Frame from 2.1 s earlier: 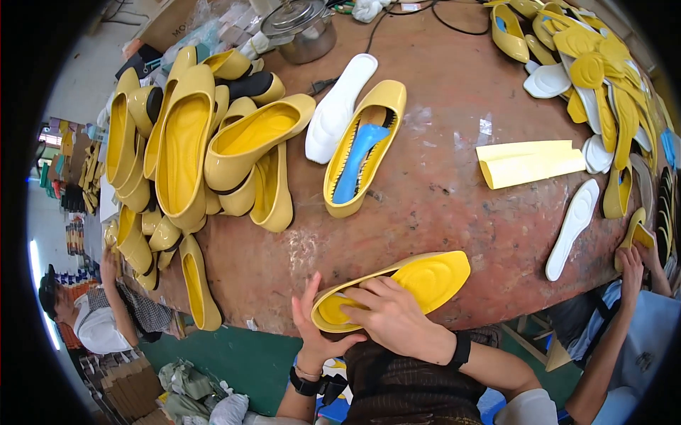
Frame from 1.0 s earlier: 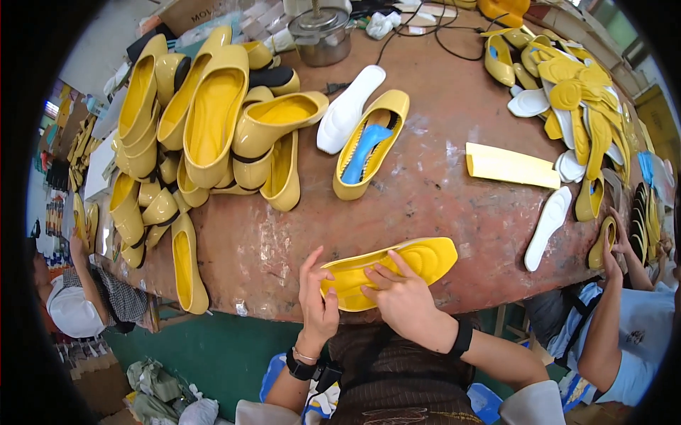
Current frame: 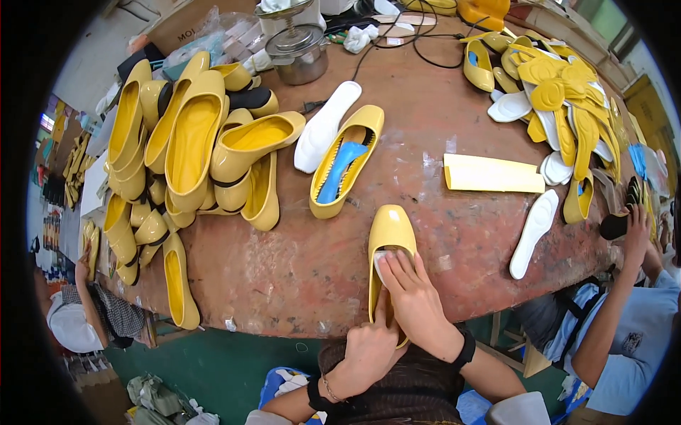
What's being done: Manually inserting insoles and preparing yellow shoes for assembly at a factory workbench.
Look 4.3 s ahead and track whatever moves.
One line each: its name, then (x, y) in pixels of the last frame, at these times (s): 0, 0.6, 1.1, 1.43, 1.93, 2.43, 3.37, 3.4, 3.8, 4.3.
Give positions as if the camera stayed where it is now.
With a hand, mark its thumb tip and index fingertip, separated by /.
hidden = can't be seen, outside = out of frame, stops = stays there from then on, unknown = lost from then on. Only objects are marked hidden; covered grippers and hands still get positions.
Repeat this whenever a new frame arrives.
yellow shoe: (390, 260) (391, 262) (389, 261) (385, 261) (380, 271) (265, 275) stops
yellow insole with white underside: (383, 274) (381, 277) (381, 280) (382, 282) (383, 287) (262, 297) hidden hidden hidden hidden
yellow shoe: (578, 198) (578, 198) (578, 198) (578, 198) (578, 198) (565, 199) (409, 235) (398, 230) (375, 205) (387, 134)
yellow shoe: (479, 66) (479, 66) (479, 66) (479, 66) (479, 66) (479, 66) (479, 66) (479, 66) (485, 61) (378, 147)
left hand: (404, 344)/(396, 313) (404, 348)/(389, 324) (405, 348)/(390, 335) (404, 345)/(393, 322) (367, 299)/(350, 265) (240, 301)/(242, 280) (372, 290)/(374, 273) (364, 289)/(365, 275) (344, 281)/(340, 272) (392, 165)/(395, 124)
right hand: (393, 291)/(386, 259) (389, 285)/(395, 248) (385, 269)/(385, 252) (377, 261)/(381, 252) (528, 235)/(535, 222) (523, 225)/(533, 226) (541, 151)/(534, 144) (541, 150)/(534, 143) (473, 90)/(482, 72) (492, 120)/(498, 123)

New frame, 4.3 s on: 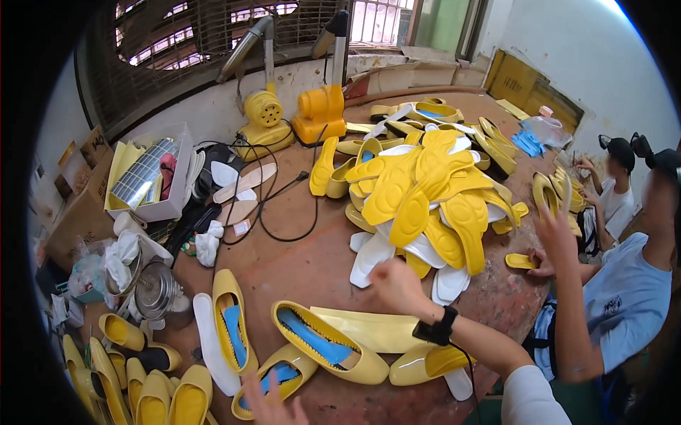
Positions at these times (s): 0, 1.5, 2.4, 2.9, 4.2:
yellow shoe: (276, 380) outside outside outside outside
yellow insole with white underside: (373, 258) outside outside outside outside
left hand: (296, 398)/(276, 377) outside outside outside outside
right hand: (365, 279)/(373, 271) outside outside outside outside

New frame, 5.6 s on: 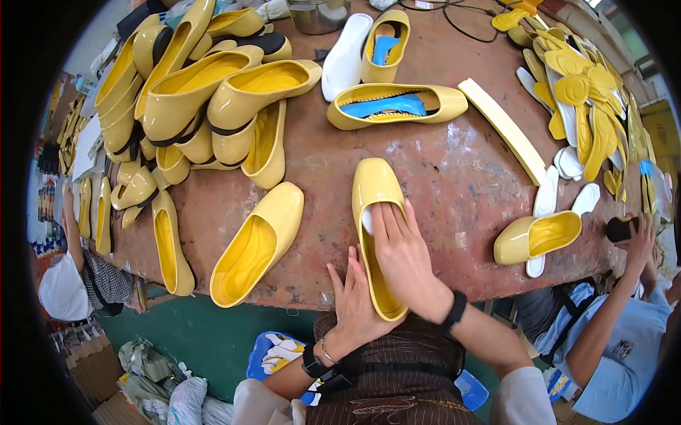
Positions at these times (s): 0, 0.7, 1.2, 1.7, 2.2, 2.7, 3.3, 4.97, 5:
yellow shoe: (256, 244) (256, 244) (256, 244) (274, 236) hidden hidden (363, 256) hidden hidden
yellow shoe: (380, 234) (384, 226) (369, 227) (250, 228) hidden hidden (358, 242) hidden hidden
yellow insole with white underside: (372, 239) (384, 287) (364, 239) (238, 242) hidden hidden hidden hidden hidden
yellow shoe: (537, 237) (537, 237) (537, 237) (531, 226) (374, 194) (369, 217) (340, 218) hidden hidden
yellow shoe: hidden hidden hidden hidden (624, 276) (624, 276) (564, 184) hidden hidden
left hand: (407, 306)/(352, 257) (404, 307)/(352, 251) (365, 296)/(345, 267) (241, 301)/(225, 295) (359, 303)/(310, 264) (369, 296)/(322, 260) (333, 277)/(327, 243) (402, 185)/(391, 149) (405, 180)/(394, 145)
right hand: (379, 240)/(380, 204) (372, 230)/(382, 200) (378, 235)/(365, 220) (545, 248)/(547, 242) (359, 203)/(377, 187) (341, 241)/(359, 226) (539, 227)/(543, 211) (578, 176)/(589, 174) (582, 170)/(592, 170)

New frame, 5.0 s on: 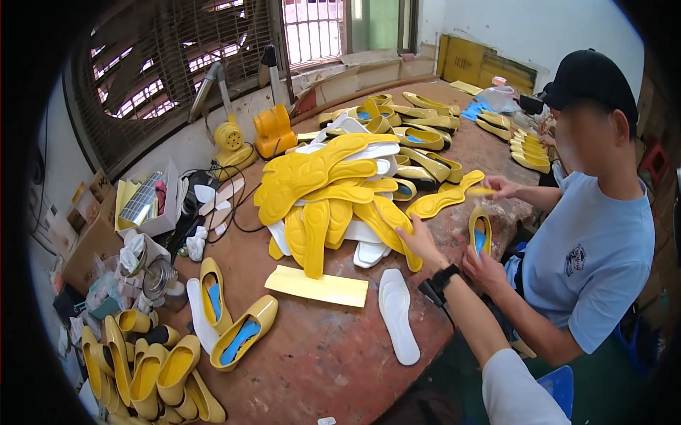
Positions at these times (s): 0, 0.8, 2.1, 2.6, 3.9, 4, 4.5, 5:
white insole with yellow top: (398, 316) (398, 316) (398, 316) (380, 341) (402, 351) (407, 364) (333, 373) hidden
yellow shoe: hidden hidden (373, 242) (277, 354) stops
yellow shoe: hidden hidden (378, 319) (321, 380) (317, 419) stops
white insole with yellow top: hidden hidden (398, 242) (305, 353) stops
left hand: (275, 378)/(260, 359) (264, 303)/(254, 288) (254, 408)/(225, 384) (336, 412)/(295, 393) outside outside outside outside
right hand: (395, 229)/(406, 212) (416, 185)/(420, 166) (368, 288)/(374, 277) (394, 348)/(385, 333) (401, 362)/(389, 354) (399, 359)/(392, 363) (341, 390)/(329, 348) outside

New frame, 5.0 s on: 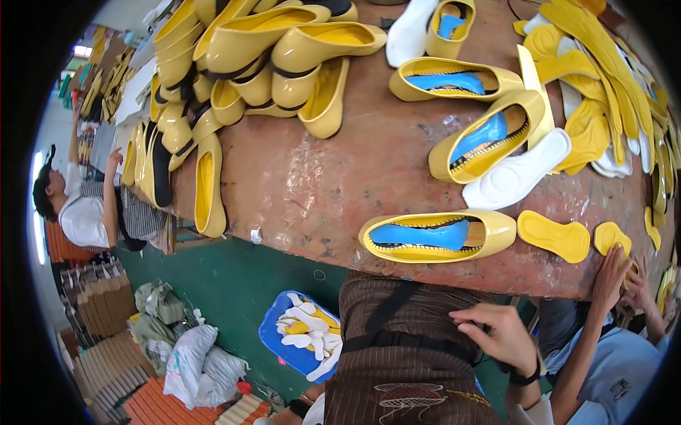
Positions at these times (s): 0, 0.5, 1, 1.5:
left hand: (345, 384)/(347, 381) (340, 387)/(336, 385) (331, 354)/(313, 354) (445, 363)/(431, 353)
right hand: (461, 329)/(456, 316) (428, 354)/(433, 339) (473, 365)/(473, 358) (506, 318)/(503, 315)

